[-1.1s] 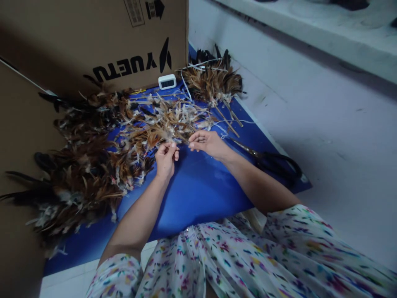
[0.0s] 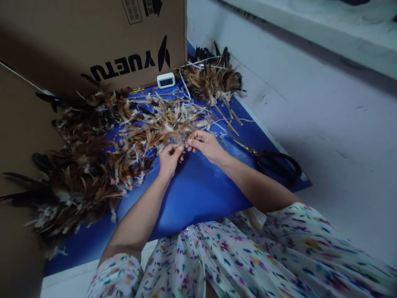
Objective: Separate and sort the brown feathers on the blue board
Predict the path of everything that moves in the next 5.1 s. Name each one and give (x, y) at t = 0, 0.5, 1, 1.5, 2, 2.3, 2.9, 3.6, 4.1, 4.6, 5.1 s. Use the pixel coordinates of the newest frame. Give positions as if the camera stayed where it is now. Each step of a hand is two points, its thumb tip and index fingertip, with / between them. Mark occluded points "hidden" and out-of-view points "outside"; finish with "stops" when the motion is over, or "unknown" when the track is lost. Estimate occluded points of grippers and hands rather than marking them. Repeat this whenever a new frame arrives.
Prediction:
small bunch of light brown feathers: (177, 137) (179, 139) (182, 138) (172, 133) (170, 134) (169, 133) (169, 134) (169, 133) (170, 133) (173, 134) (175, 134)
right hand: (186, 141)/(190, 142) (185, 143)/(191, 144) (184, 144)/(190, 146) (196, 137)/(194, 138) (196, 140)/(196, 142) (195, 137)/(198, 139) (206, 129)/(206, 131) (194, 141)/(193, 142) (196, 132)/(197, 130) stops

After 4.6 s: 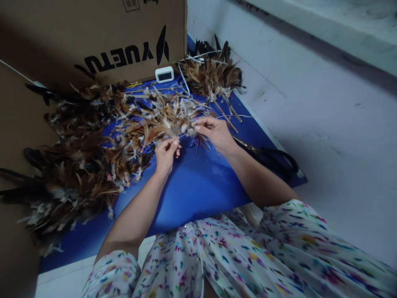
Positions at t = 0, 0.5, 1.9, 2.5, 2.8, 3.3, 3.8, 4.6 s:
small bunch of light brown feathers: (172, 129) (173, 129) (181, 135) (180, 133) (179, 132) (190, 135) (191, 134) (177, 127)
left hand: (179, 140)/(179, 145) (180, 141)/(180, 145) (187, 148)/(186, 151) (186, 146)/(184, 149) (180, 143)/(180, 146) (183, 147)/(184, 150) (186, 146)/(186, 149) (181, 142)/(177, 144)
right hand: (193, 128)/(195, 126) (193, 128)/(194, 127) (186, 145)/(189, 139) (185, 141)/(187, 134) (182, 144)/(184, 143) (182, 143)/(188, 146) (183, 141)/(190, 143) (190, 132)/(192, 134)

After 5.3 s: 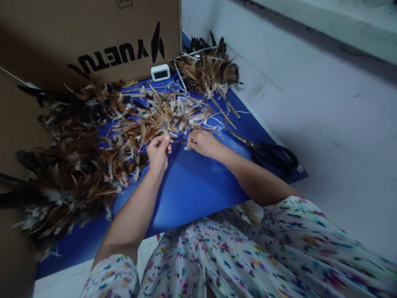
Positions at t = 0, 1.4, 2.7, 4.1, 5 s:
small bunch of light brown feathers: (164, 124) (167, 125) (179, 129) (167, 125) (178, 129)
left hand: (170, 135)/(168, 138) (173, 137)/(171, 139) (183, 142)/(182, 145) (171, 136)/(170, 139) (181, 143)/(180, 148)
right hand: (189, 144)/(190, 146) (186, 133)/(188, 132) (183, 138)/(182, 139) (186, 134)/(188, 130) (181, 142)/(182, 141)

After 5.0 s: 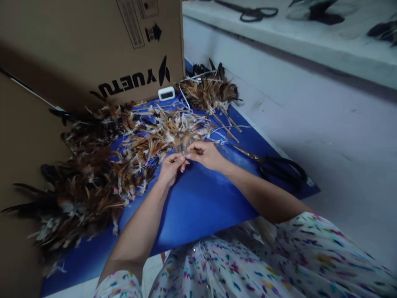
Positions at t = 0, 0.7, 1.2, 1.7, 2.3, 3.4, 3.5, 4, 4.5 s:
small bunch of light brown feathers: (183, 144) (183, 143) (183, 144) (174, 139) (173, 139) (172, 140) (173, 139) (180, 141) (190, 145)
left hand: (186, 157)/(186, 161) (187, 158)/(186, 162) (186, 158)/(185, 162) (178, 153)/(175, 155) (179, 152)/(177, 155) (178, 151)/(176, 154) (179, 152)/(177, 154) (184, 155)/(183, 157) (187, 156)/(185, 160)
right hand: (187, 156)/(188, 155) (185, 157)/(185, 156) (186, 158)/(187, 156) (198, 142)/(194, 141) (192, 144)/(193, 148) (189, 157)/(189, 154) (188, 161)/(186, 158) (190, 147)/(193, 148) (188, 152)/(193, 153)

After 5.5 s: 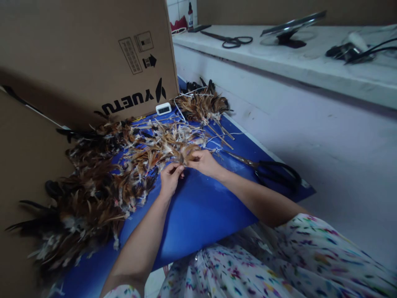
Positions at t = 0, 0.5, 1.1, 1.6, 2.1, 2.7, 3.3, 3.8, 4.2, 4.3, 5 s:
small bunch of light brown feathers: (184, 155) (183, 152) (179, 150) (175, 150) (172, 149) (172, 148) (171, 147) (168, 148) (170, 148) stops
reddish-brown feather tuft: hidden hidden (201, 156) (200, 157) (200, 156) (167, 185) hidden hidden hidden hidden hidden
left hand: (183, 166)/(183, 170) (183, 165)/(183, 168) (181, 163)/(179, 165) (179, 162)/(176, 164) (177, 161)/(175, 163) unknown
right hand: (183, 164)/(185, 165) (183, 164)/(185, 163) (196, 146)/(195, 146) (202, 153)/(202, 155) (198, 149)/(203, 149) (157, 182)/(156, 173) (131, 188)/(126, 186) (201, 145)/(197, 145) (204, 144)/(202, 145) (204, 145)/(203, 146) (196, 143)/(197, 143)

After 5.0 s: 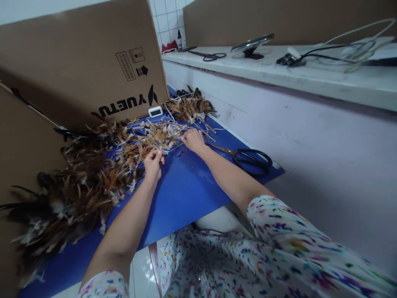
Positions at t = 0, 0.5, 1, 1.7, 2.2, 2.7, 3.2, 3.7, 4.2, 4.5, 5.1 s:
small bunch of light brown feathers: (159, 139) (158, 139) (160, 141) (166, 142) (168, 143) (168, 142) (169, 145) stops
left hand: (163, 150)/(161, 153) (163, 150)/(161, 153) (165, 152)/(162, 154) (170, 155)/(167, 157) (171, 156)/(169, 159) stops
right hand: (183, 138)/(184, 139) (184, 138)/(183, 139) (175, 147)/(175, 145) (175, 147)/(175, 144) (175, 146)/(175, 144) (171, 154)/(171, 154) (171, 148)/(173, 149) (169, 148)/(171, 148) (168, 150)/(170, 151) stops

